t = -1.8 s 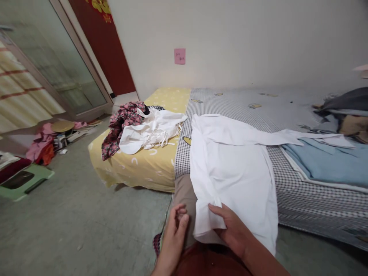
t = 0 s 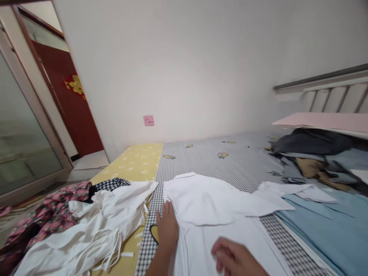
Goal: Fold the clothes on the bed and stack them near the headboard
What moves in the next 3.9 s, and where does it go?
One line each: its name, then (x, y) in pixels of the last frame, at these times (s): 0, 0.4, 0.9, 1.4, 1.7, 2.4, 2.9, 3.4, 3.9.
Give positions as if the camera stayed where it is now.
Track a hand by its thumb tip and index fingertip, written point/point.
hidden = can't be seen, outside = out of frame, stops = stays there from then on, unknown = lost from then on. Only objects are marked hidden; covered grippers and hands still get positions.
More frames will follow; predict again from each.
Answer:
white collared shirt: (219, 226) (219, 226) (218, 224) (220, 226) (220, 226) (215, 222) (215, 227) (213, 227) (209, 228)
left hand: (167, 219)/(171, 204) (169, 219)/(173, 200) (171, 220)/(174, 201) (174, 217)/(175, 202) (171, 215)/(173, 202) (172, 212)/(173, 201) (171, 213)/(173, 201) (175, 210)/(173, 200) (175, 218)/(175, 204)
right hand: (213, 234)/(208, 240) (204, 189)/(207, 194) (206, 190)/(208, 193) (199, 192)/(194, 190) (167, 195)/(168, 188) (269, 184)/(272, 184) (285, 180)/(292, 184) unknown

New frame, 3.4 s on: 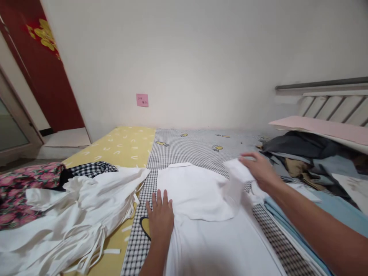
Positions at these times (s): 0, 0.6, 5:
white collared shirt: (202, 218) (200, 220) (207, 274)
left hand: (167, 201)/(165, 191) (165, 209)/(167, 195) (139, 213)/(142, 210)

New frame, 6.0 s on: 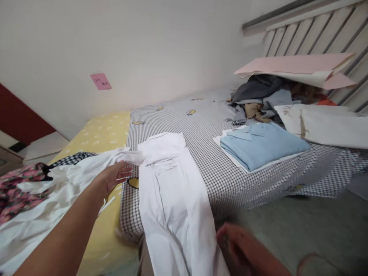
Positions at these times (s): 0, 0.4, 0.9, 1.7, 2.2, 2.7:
white collared shirt: (173, 195) (176, 205) (178, 214) (183, 221) (176, 204) (168, 188)
left hand: (126, 163)/(130, 166) (171, 227)/(171, 223) outside outside unknown

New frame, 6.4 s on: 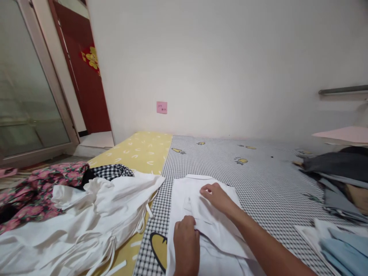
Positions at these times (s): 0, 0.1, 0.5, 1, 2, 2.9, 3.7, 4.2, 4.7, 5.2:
white collared shirt: (213, 238) (212, 237) (210, 238) (216, 240) (213, 251) (213, 251) outside outside outside outside
left hand: (188, 230)/(195, 227) (187, 231)/(196, 229) (186, 235)/(195, 233) (187, 223)/(192, 224) (182, 259)/(195, 250) unknown
right hand: (203, 190)/(202, 194) (194, 189)/(196, 193) (203, 182)/(201, 175) unknown

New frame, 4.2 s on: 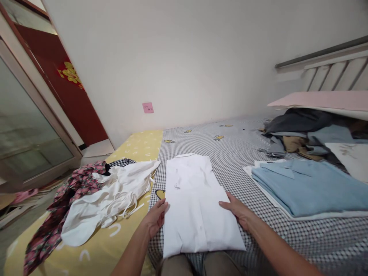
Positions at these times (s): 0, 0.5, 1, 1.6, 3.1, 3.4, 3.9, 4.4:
left hand: (172, 203)/(168, 200) (172, 202)/(175, 191) (175, 226)/(177, 210) (156, 239)/(172, 224) (164, 176)/(171, 184) (165, 186)/(161, 183) (191, 202)/(194, 193) (194, 205)/(195, 194)
right hand: (218, 202)/(217, 194) (209, 193)/(204, 181) (216, 219)/(209, 201) (244, 236)/(227, 219) (200, 176)/(201, 178) (207, 172)/(205, 172) unknown

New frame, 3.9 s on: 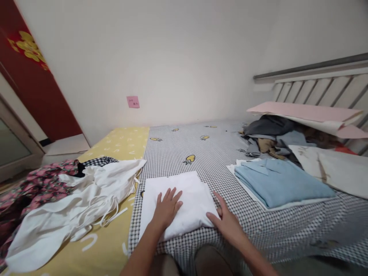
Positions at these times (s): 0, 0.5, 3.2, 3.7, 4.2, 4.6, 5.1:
white collared shirt: (178, 203) (178, 203) (186, 170) (198, 201) (197, 199) (195, 214) (197, 214)

